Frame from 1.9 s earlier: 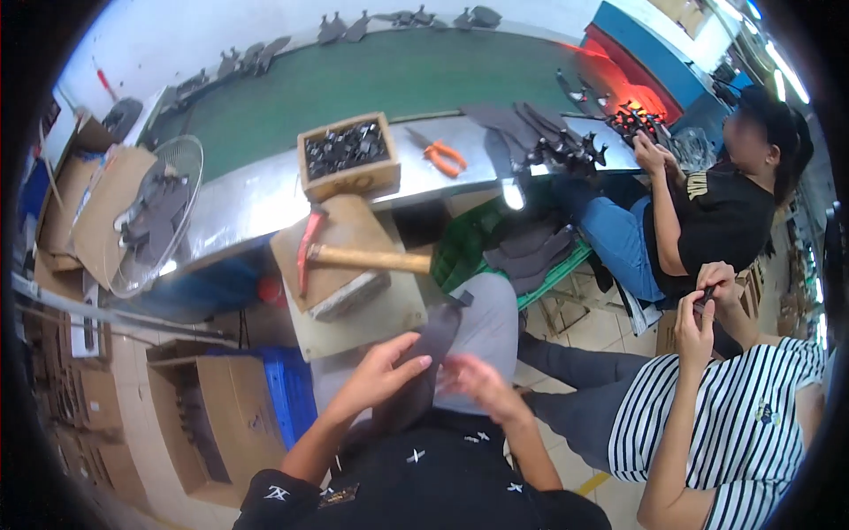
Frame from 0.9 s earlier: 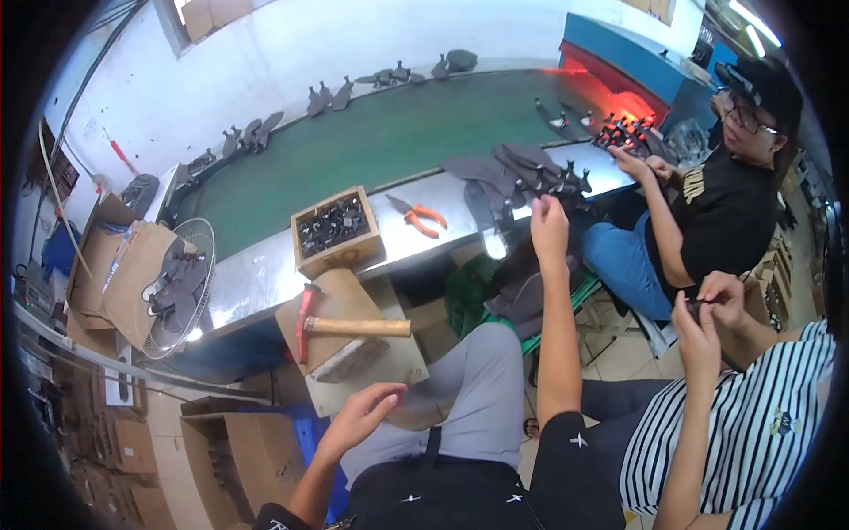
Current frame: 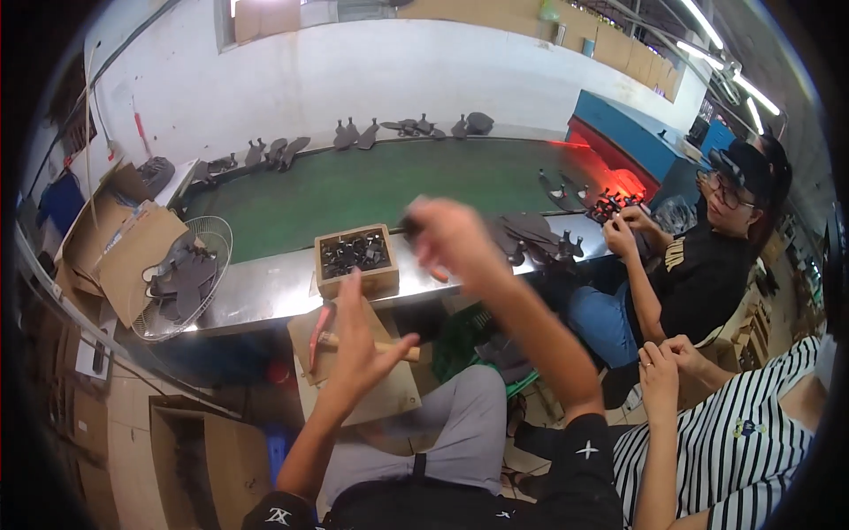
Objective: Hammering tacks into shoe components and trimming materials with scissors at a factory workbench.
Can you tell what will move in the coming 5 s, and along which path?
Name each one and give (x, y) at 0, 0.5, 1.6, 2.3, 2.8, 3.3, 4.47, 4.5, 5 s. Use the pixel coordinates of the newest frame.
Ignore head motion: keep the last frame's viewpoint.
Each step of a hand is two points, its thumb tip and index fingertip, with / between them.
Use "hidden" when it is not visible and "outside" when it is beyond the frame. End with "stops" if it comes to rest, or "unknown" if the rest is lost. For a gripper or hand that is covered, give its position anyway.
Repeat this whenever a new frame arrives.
red-headed hammer with wooden handle: (340, 342) (334, 353) (493, 382) (431, 322) (420, 309) (385, 327) (408, 318) (408, 319) (353, 311)
dark grey shoe sole: (417, 228) (286, 404) (348, 381) (348, 381) (348, 381) (329, 380) (370, 401) stops
small black and silver heel tip: hidden hidden hidden (350, 318) (364, 338) hidden (346, 333) (343, 333) (340, 338)
left hand: (404, 330)/(360, 277) (259, 360)/(228, 329) (335, 269)/(334, 273) (335, 316)/(342, 312) (348, 339)/(357, 337) (302, 332)/(282, 314) (348, 343)/(333, 326) stops
right hand: (417, 205)/(415, 225) (350, 355)/(352, 319) (473, 390)/(470, 395) (396, 348)/(393, 335) (376, 350)/(375, 333) (354, 354)/(357, 342) (391, 340)/(392, 334) (391, 342)/(392, 336) (344, 327)/(345, 320)

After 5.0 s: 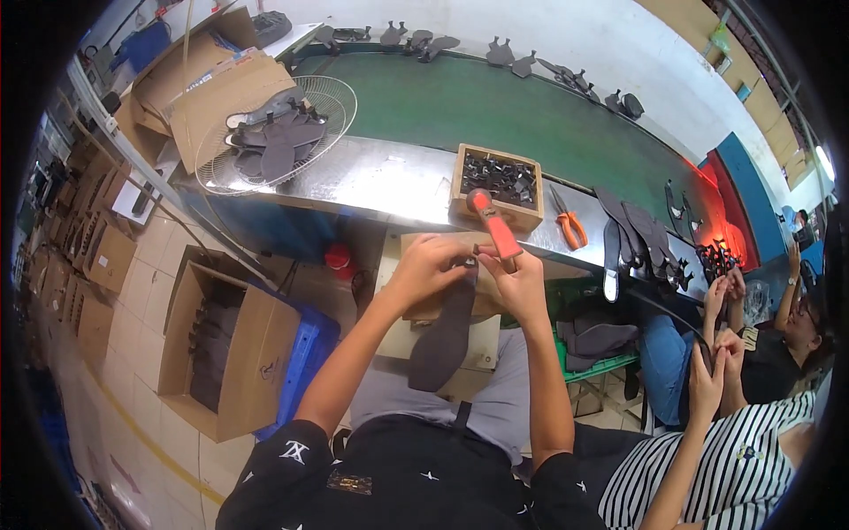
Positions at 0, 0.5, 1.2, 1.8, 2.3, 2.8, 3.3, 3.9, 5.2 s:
red-headed hammer with wooden handle: (501, 245) (484, 247) (465, 253) (501, 270) (489, 277) (506, 275) (471, 281) (481, 288) (481, 288)
dark grey shoe sole: (448, 329) (458, 333) (457, 333) (457, 332) (450, 332) (453, 329) (455, 426) (467, 458) (269, 135)
small black and silver heel tip: (468, 262) (463, 259) hidden hidden hidden (462, 257) (479, 351) hidden hidden
left hand: (468, 272)/(471, 253) (461, 271)/(461, 252) (463, 268)/(463, 244) (462, 269)/(469, 254) (460, 282)/(442, 216) (459, 278)/(463, 257) (476, 378)/(480, 370) (499, 415)/(492, 423) (279, 197)/(272, 178)
right hand: (483, 256)/(485, 248) (478, 261)/(477, 247) (473, 264)/(477, 248) (501, 303)/(507, 273) (489, 300)/(494, 274) (507, 307)/(512, 276) (481, 304)/(476, 276) (526, 395)/(490, 380) (625, 261)/(639, 259)

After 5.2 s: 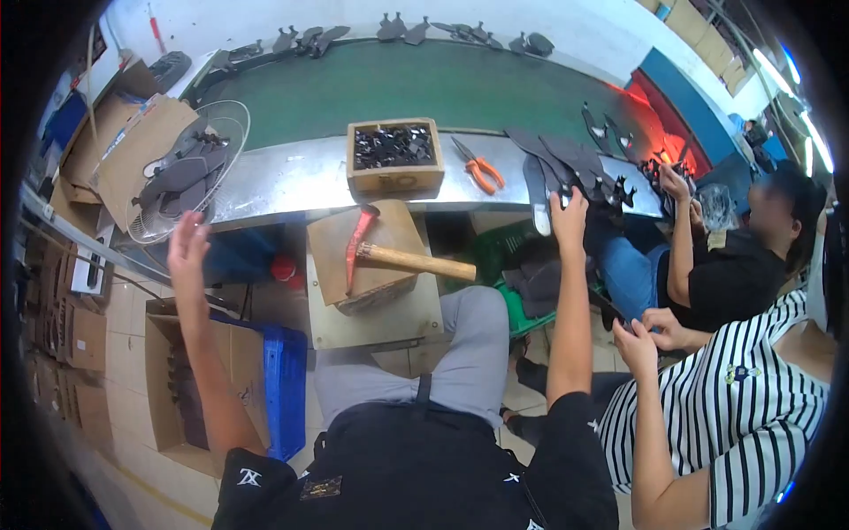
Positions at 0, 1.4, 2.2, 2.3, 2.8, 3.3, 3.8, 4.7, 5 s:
red-headed hammer with wooden handle: (398, 258) (398, 258) (398, 258) (409, 260) (555, 361) (531, 338) (505, 294) (549, 329) (544, 310)
dark grey shoe sole: (544, 159) (400, 386) (361, 329) (349, 315) (370, 282) stops
left hand: (199, 227)/(191, 212) (378, 360)/(356, 329) (379, 336)/(358, 312) (362, 306)/(349, 297) (367, 203)/(354, 183) (386, 160)/(383, 158) (415, 206)/(416, 201) (450, 337)/(475, 338) (419, 301)/(425, 288)
right hand: (556, 195)/(572, 190) (451, 326)/(454, 311) (417, 264)/(436, 227) (435, 283)/(446, 250) (527, 350)/(520, 353) (511, 333)/(503, 333) (495, 304)/(497, 286) (495, 329)/(490, 314) (509, 304)/(501, 309)

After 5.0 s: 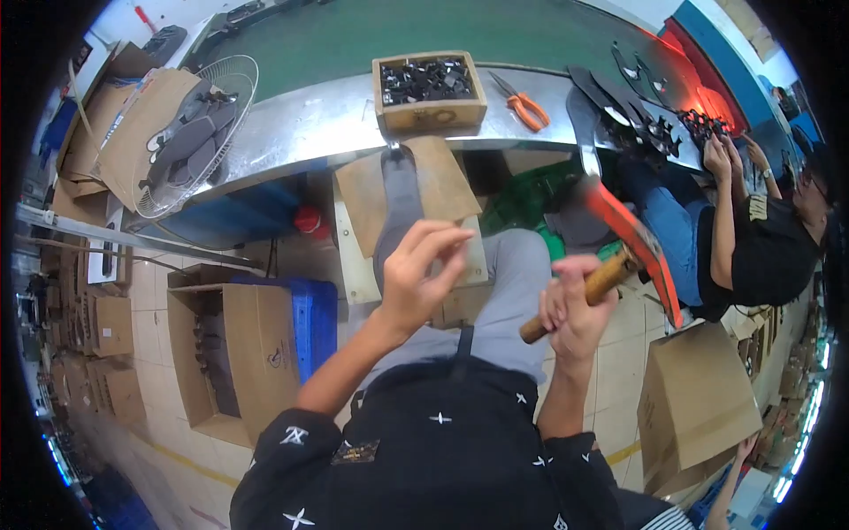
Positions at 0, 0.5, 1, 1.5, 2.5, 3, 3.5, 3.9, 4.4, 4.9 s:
red-headed hammer with wooden handle: (608, 274) (577, 306) (577, 257) (585, 224) (498, 159) (417, 160) (424, 157) (437, 148) (455, 149) (426, 170)
dark grey shoe sole: (401, 212) (401, 212) (401, 212) (401, 212) (405, 237) (412, 253) (432, 239) (447, 236) (417, 245) (419, 245)
small black and silver heel tip: hidden hidden hidden (458, 122) (400, 154) hidden hidden hidden (401, 168) hidden
left hand: (465, 259)/(472, 244) (425, 110)/(415, 105) (420, 97)/(414, 82) (451, 129)/(436, 103) (409, 162)/(398, 142) (404, 184)/(400, 162) (427, 164)/(416, 151) (436, 160)/(419, 153) (406, 178)/(403, 168) (408, 173)/(404, 167)
right hand: (569, 265)/(558, 270) (552, 301)/(544, 307) (550, 251)/(542, 256) (545, 214)/(535, 202) (459, 181)/(457, 172) (415, 174)/(404, 149) (424, 156)/(419, 148) (442, 150)/(429, 132) (460, 178)/(452, 157) (441, 197)/(439, 165)

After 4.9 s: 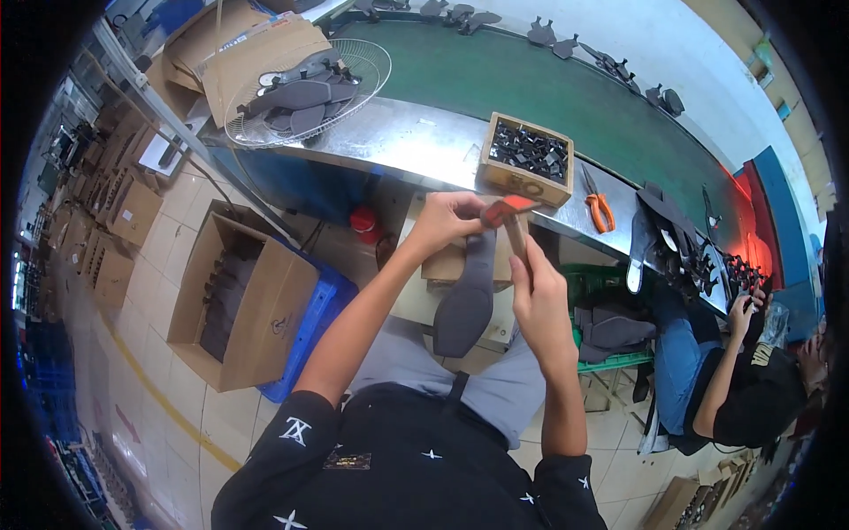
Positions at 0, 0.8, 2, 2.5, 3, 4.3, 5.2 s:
red-headed hammer with wooden handle: (515, 233) (529, 243) (501, 258) stops
orange-handled pliers: (596, 203) (596, 203) (596, 203) (596, 203) (608, 205) (546, 369) (543, 374)
dark grey shoe sole: (471, 291) (474, 295) (468, 432) (460, 429) (447, 396) (462, 417) (461, 413)
left hand: (488, 225)/(487, 218) (489, 251)/(486, 213) (507, 400)/(511, 407) (496, 396)/(495, 404) (477, 353)/(473, 359) (504, 372)/(483, 373) (503, 365)/(489, 371)
right hand: (517, 261)/(525, 232) (524, 271)/(534, 237) (525, 390)/(501, 366) (529, 340)/(537, 320) (614, 212)/(598, 221) (570, 406)/(547, 383) (566, 412)/(537, 390)

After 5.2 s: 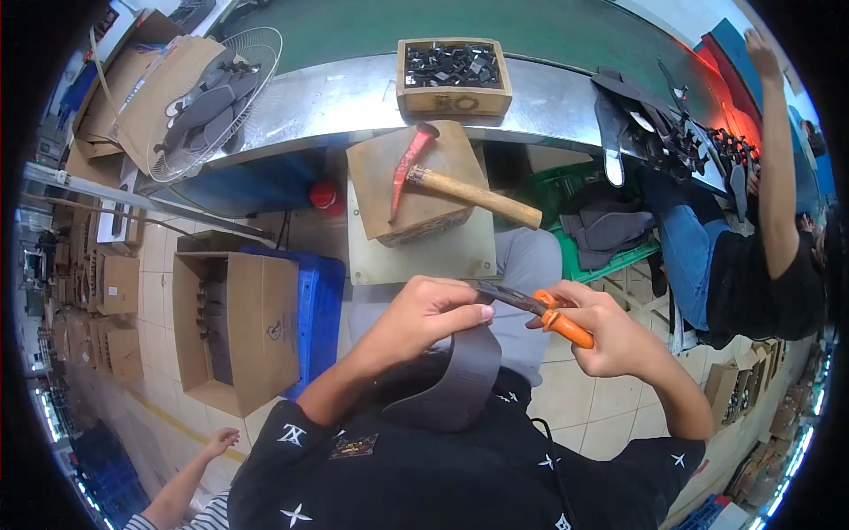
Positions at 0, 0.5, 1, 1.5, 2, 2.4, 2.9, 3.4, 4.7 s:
red-headed hammer with wooden handle: (456, 188) (456, 188) (456, 188) (439, 186) (467, 151) (463, 158) (553, 258) (536, 281) (551, 302)
orange-handled pliers: (541, 309) (537, 313) (574, 118) (558, 102) stops
dark grey shoe sole: (464, 374) (462, 375) (453, 373) (407, 312) (434, 231) (439, 226) (216, 91) (208, 89) (208, 89)
small black and silver heel tip: hidden hidden hidden (385, 225) (411, 150) hidden hidden hidden hidden
left hand: (489, 312)/(478, 320) (479, 313)/(476, 321) (466, 313)/(464, 325) (399, 244)/(422, 235) (412, 169)/(406, 155) (418, 178)/(405, 155) (158, 86)/(162, 98) (542, 97)/(542, 80) (400, 91)/(388, 65)
right hand: (581, 345)/(541, 327) (577, 351)/(541, 328) (570, 133)/(578, 129) (476, 217)/(480, 186) (485, 216)/(488, 192) (485, 219)/(484, 199) (547, 285)/(535, 287) (525, 294)/(516, 299) (530, 306)/(528, 314)

